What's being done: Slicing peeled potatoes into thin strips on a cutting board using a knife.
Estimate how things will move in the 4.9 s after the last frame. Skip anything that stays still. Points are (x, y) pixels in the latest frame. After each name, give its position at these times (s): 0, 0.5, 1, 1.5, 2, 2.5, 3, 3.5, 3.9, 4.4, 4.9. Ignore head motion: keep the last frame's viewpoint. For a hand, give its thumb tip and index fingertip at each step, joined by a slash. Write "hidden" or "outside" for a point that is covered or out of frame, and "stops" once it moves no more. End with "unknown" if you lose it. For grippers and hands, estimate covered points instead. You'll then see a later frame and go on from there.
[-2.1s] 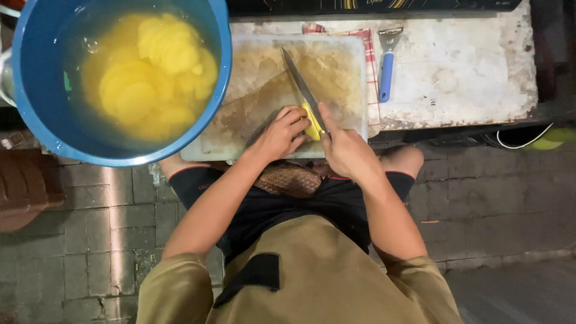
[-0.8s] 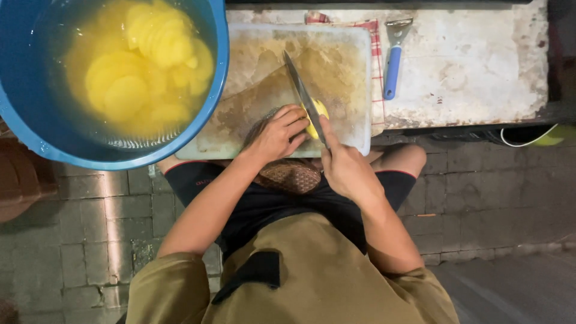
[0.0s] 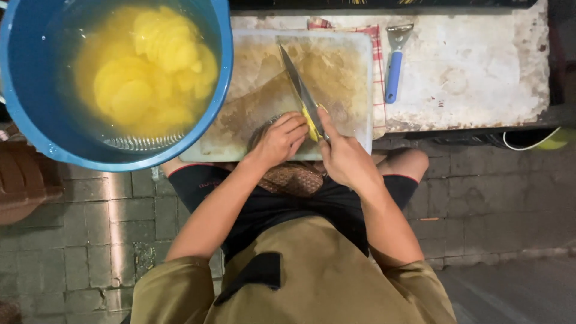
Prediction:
kitchen knife with dark handle: (307, 99) (301, 97) (336, 97) (332, 118) (320, 108) (364, 100) (356, 133) (353, 125) (342, 129) (335, 123) (333, 119)
bunch of yellow potato strips: (311, 122) (317, 113) (316, 116) (325, 120) (320, 119) (325, 121) (328, 116) (327, 120) (323, 124) stops
left hand: (308, 133)/(311, 128) (308, 128)/(310, 127) (311, 128)/(311, 118) (321, 129)/(320, 117) (305, 128)/(302, 113) (320, 141)/(330, 115) (324, 129)/(323, 126) (318, 131)/(325, 115) (322, 140)/(321, 122) stops
right hand: (324, 148)/(318, 111) (319, 154)/(318, 123) (344, 149)/(352, 112) (345, 158)/(344, 133) (336, 152)/(333, 127) (362, 141)/(364, 119) (352, 172)/(361, 146) (349, 168)/(355, 144) (339, 162)/(344, 136) (334, 164)/(340, 137) (334, 161)/(338, 136)

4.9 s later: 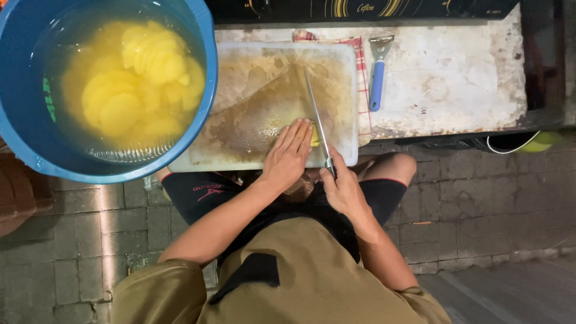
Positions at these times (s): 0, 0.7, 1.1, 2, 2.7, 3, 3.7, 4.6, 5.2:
kitchen knife with dark handle: (320, 129) (316, 119) (313, 119) (308, 120) (305, 117) (302, 111) (302, 120) (296, 119) (293, 115)
bunch of yellow potato strips: (313, 136) (304, 132) (306, 129) (304, 129) (303, 130) (307, 119) (304, 124) stops
left hand: (311, 149)/(313, 129) (307, 145)/(305, 141) (308, 141)/(306, 139) (309, 141)/(308, 137) (308, 141)/(307, 139) (307, 142)/(307, 139) (304, 146)/(303, 140) (299, 144)/(300, 141) (295, 145)/(294, 141)
right hand: (322, 170)/(326, 144) (324, 153)/(325, 136) (322, 157)/(328, 157) (313, 156)/(321, 156) (313, 157)/(320, 155) (307, 153)/(315, 154) (312, 162)/(319, 158) (307, 164)/(313, 159) (304, 160)/(310, 152)

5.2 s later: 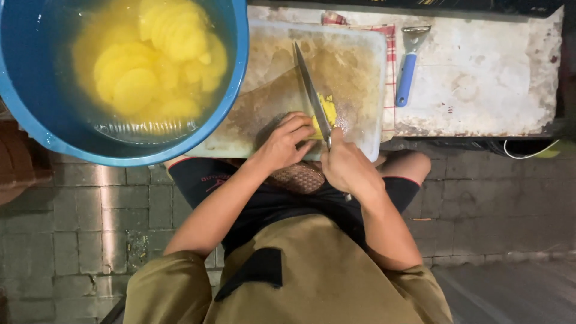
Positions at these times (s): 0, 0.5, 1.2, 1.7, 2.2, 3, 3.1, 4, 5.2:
kitchen knife with dark handle: (318, 106) (309, 93) (308, 97) (308, 106) (309, 110) (305, 109) (307, 114) (304, 116) (295, 105)
left hand: (316, 138)/(315, 134) (314, 140)/(315, 134) (311, 139)/(313, 138) (313, 137)/(314, 136) (308, 139)/(306, 136) (303, 139)/(304, 136) stops
right hand: (326, 154)/(332, 147) (321, 141)/(327, 133) (317, 144)/(323, 134) (316, 157)/(323, 150) (317, 158)/(325, 143) (316, 155)/(324, 144) (318, 159)/(323, 150) (317, 161)/(322, 152) (304, 153)/(310, 147)

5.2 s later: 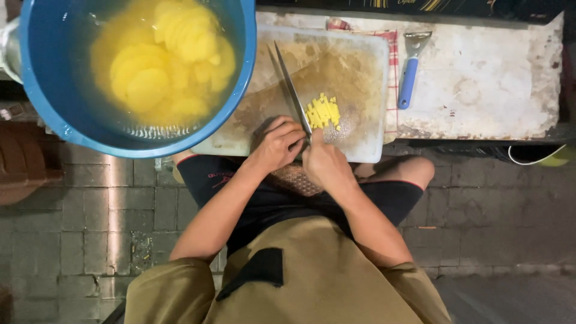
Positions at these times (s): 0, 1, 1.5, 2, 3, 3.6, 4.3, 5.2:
kitchen knife with dark handle: (299, 104) (388, 178) (354, 141) (328, 145) (240, 136) (368, 138) (337, 146) (312, 162)
bunch of yellow potato strips: (322, 112) (330, 116) (329, 113) (330, 101) (138, 8) hidden hidden hidden
left hand: (305, 136)/(306, 137) (323, 118)/(337, 118) (328, 118)/(312, 92) (334, 108)/(325, 84) outside (149, 29)/(149, 35) (326, 107)/(321, 88) (318, 100)/(303, 73)
right hand: (307, 151)/(313, 145) (420, 221)/(432, 210) (360, 172)/(359, 157) (324, 161)/(329, 145) (271, 183)/(260, 151) (374, 181)/(378, 156) (350, 178)/(346, 157) (309, 182)/(314, 155)

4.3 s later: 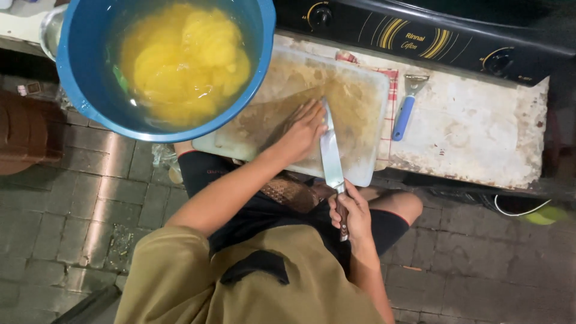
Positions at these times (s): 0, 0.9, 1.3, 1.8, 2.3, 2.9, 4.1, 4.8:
kitchen knife with dark handle: (332, 164) (307, 174) (269, 163) (331, 162) (310, 172) (305, 169) (355, 155) (344, 139)
stack of round potato slices: hidden hidden hidden hidden hidden (163, 67) (331, 141) (329, 135)
left hand: (327, 126)/(325, 108) (320, 116)/(310, 90) outside (220, 64)/(208, 30) (171, 69)/(170, 49) (152, 70)/(154, 51) (329, 152)/(335, 138) (334, 152)/(339, 137)
right hand: (340, 196)/(339, 176) (300, 192)/(309, 168) (292, 212)/(293, 185) (335, 206)/(339, 182) (320, 212)/(323, 187) (315, 210)/(317, 187) (356, 199)/(364, 174) (353, 183)/(353, 156)

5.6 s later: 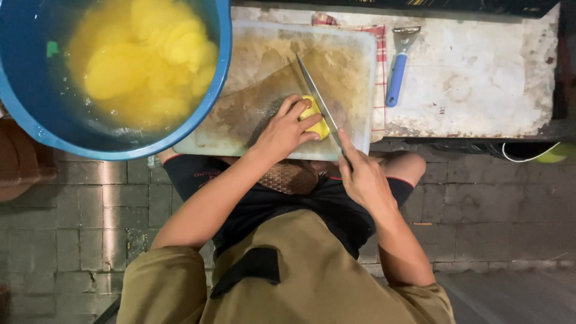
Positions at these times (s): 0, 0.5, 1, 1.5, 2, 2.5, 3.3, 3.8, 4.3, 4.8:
kitchen knife with dark handle: (328, 117) (318, 99) (327, 119) (324, 120) (317, 108) (322, 118) (307, 96) (324, 119) (321, 128) (304, 99)
left hand: (318, 138)/(321, 117) (320, 138)/(321, 117) (319, 141)/(317, 121) (319, 138)/(317, 120) (320, 138)/(317, 118) (321, 138)/(314, 121) (320, 136)/(314, 117) (319, 141)/(310, 124) stops
right hand: (343, 161)/(339, 131) (335, 147)/(331, 121) (343, 163)/(343, 135) (343, 168)/(340, 140) (337, 156)/(331, 126) (341, 161)/(336, 135) (327, 144)/(321, 116) (341, 166)/(342, 141) (338, 171)/(332, 146) (326, 146)/(318, 119)

